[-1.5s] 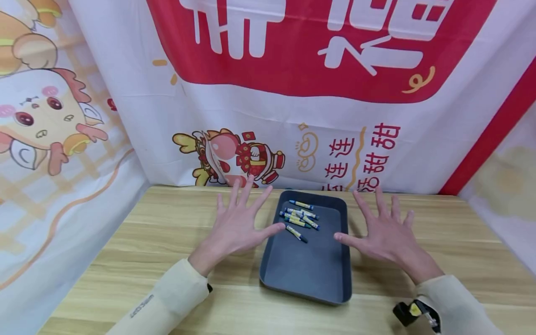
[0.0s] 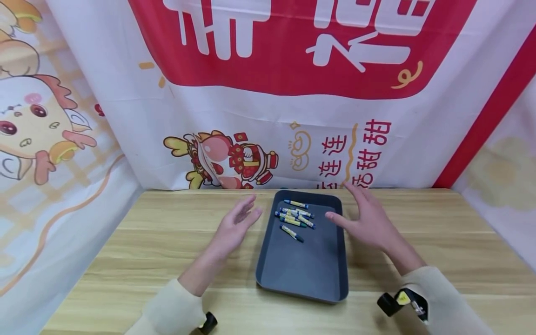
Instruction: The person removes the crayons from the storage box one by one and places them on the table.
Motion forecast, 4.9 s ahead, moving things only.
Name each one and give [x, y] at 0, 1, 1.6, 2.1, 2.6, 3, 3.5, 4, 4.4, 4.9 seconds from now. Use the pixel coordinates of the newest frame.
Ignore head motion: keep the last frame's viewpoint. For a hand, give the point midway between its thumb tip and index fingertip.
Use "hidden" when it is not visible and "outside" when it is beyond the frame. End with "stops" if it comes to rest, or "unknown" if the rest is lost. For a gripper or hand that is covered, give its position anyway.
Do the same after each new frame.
blue crayon with yellow wrapper: [305, 221] [305, 221] [305, 221] [305, 221] [302, 218] [302, 219] [302, 219] [303, 216] [307, 207] [330, 202]
left hand: [254, 201] [263, 228] stops
right hand: [331, 196] [303, 193] [301, 203] [299, 211] [297, 215] [297, 219] [297, 220] [298, 213] [305, 207] [325, 199]

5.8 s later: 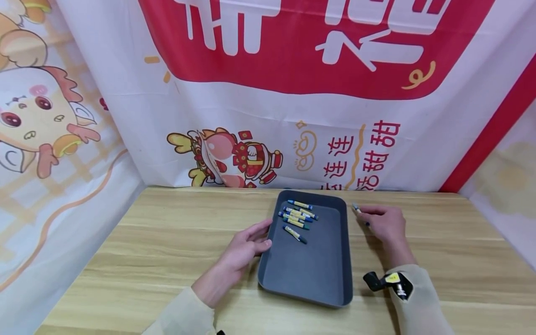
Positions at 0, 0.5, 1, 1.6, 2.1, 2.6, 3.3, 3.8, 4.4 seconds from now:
right hand: [355, 210] [361, 212] [361, 214] [361, 204] [348, 195] [332, 195] [311, 203] [297, 212] [290, 223]

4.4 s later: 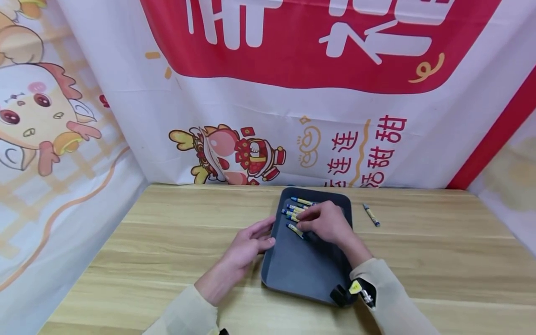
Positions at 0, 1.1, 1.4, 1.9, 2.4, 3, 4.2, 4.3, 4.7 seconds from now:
dark blue crayon with yellow wrapper: [297, 231] [297, 233] [298, 229] [301, 221] [320, 209] [344, 202] [375, 203] [375, 204] [374, 210]
right hand: [294, 220] [291, 228] [292, 225] [297, 217] [313, 205] [337, 197] [367, 197] [368, 198] [368, 204]

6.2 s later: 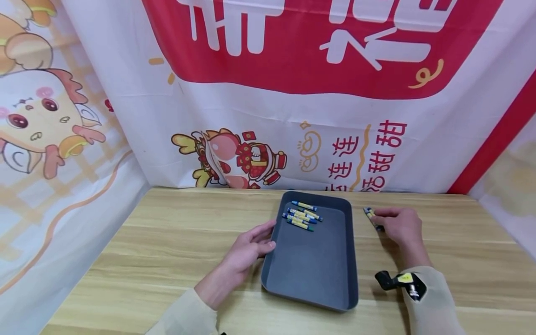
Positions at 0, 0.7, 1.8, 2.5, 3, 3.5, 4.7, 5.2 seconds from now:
right hand: [369, 214] [369, 205] [339, 197] [310, 195] [307, 203] [307, 210] [307, 207] [309, 203]

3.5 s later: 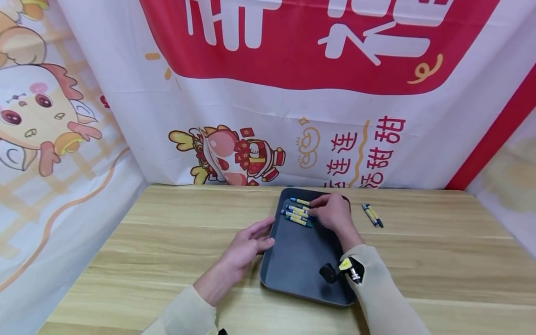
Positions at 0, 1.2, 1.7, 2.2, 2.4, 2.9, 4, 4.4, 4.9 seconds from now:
green crayon with yellow wrapper: [309, 210] [310, 206] [310, 202] [315, 200] [319, 198] [338, 192] [369, 198] [372, 205] [376, 208]
right hand: [306, 207] [305, 204] [307, 200] [312, 197] [316, 194] [333, 187] [362, 193] [367, 201] [372, 203]

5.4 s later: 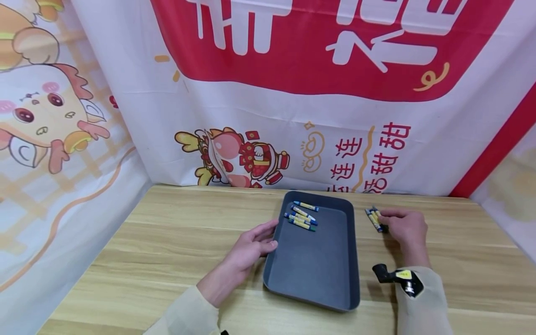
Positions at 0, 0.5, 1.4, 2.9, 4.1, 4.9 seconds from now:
right hand: [377, 213] [377, 214] [363, 204] [308, 199] [300, 209] [298, 213]

